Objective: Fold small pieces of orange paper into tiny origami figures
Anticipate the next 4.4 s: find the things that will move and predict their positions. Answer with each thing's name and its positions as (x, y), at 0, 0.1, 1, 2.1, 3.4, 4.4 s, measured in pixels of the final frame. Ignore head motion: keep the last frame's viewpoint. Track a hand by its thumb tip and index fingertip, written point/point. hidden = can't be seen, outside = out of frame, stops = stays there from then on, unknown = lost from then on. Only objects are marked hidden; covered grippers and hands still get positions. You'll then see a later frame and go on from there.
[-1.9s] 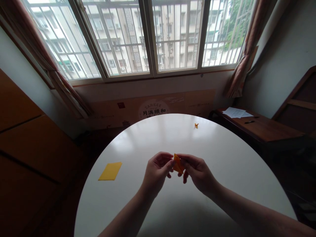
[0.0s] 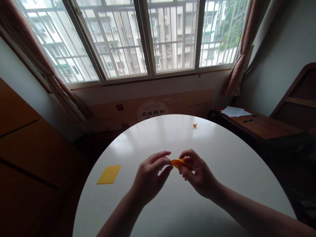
left hand: (170, 167)/(174, 167) (170, 168)/(174, 167) (169, 165)/(172, 162) (175, 165)/(174, 165) (172, 165)/(176, 162) (171, 160)/(172, 158)
right hand: (179, 167)/(180, 162) (179, 168)/(179, 162) (180, 168)/(178, 163) (182, 172)/(179, 166) (179, 170)/(179, 169) (178, 167)/(179, 162)

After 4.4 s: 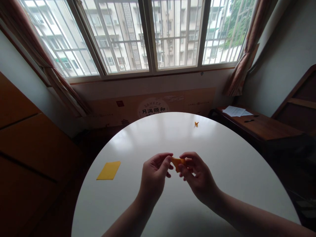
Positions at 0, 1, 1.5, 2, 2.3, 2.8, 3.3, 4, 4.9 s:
partly folded orange paper: (177, 163) (175, 166) (176, 164) (176, 162) (176, 165) (175, 169) (174, 171) (179, 167) (179, 167)
left hand: (173, 157)/(174, 156) (169, 158)/(168, 152) (168, 154)/(170, 152) (177, 161)/(178, 165) (177, 161)/(177, 166) (178, 162)/(177, 167) (174, 158)/(173, 167) (180, 164)/(177, 168) (179, 164)/(178, 170)
right hand: (180, 165)/(181, 160) (175, 166)/(177, 170) (176, 163)/(178, 166) (176, 164)/(177, 167) (176, 164)/(175, 167) (173, 168)/(172, 170) (173, 173)/(175, 176) (179, 160)/(178, 169) (179, 160)/(181, 170)

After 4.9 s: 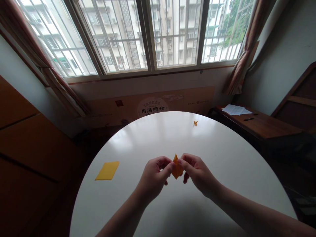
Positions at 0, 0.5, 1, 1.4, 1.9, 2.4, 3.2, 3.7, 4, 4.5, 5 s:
partly folded orange paper: (177, 167) (179, 165) (178, 167) (173, 168) (180, 179) (185, 179) (186, 177) stops
left hand: (176, 164)/(176, 170) (180, 165)/(179, 172) (178, 168)/(176, 174) (172, 162)/(172, 167) (173, 177)/(181, 182) (179, 187)/(186, 189) (179, 187)/(189, 181) (179, 187)/(189, 181) (180, 185)/(189, 181) stops
right hand: (176, 160)/(179, 170) (179, 158)/(183, 167) (177, 160)/(175, 153) (174, 167)/(176, 165) (182, 176)/(180, 177) (186, 180)/(184, 181) (186, 176)/(189, 180) stops

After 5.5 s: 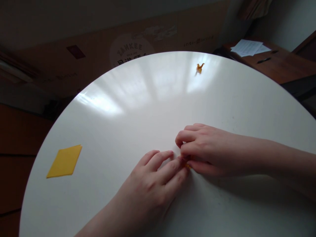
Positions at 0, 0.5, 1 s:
left hand: (180, 182)/(190, 170) (170, 184)/(184, 182) (179, 191)/(193, 174)
right hand: (187, 161)/(190, 166) (187, 162)/(189, 167) (193, 160)/(186, 161)

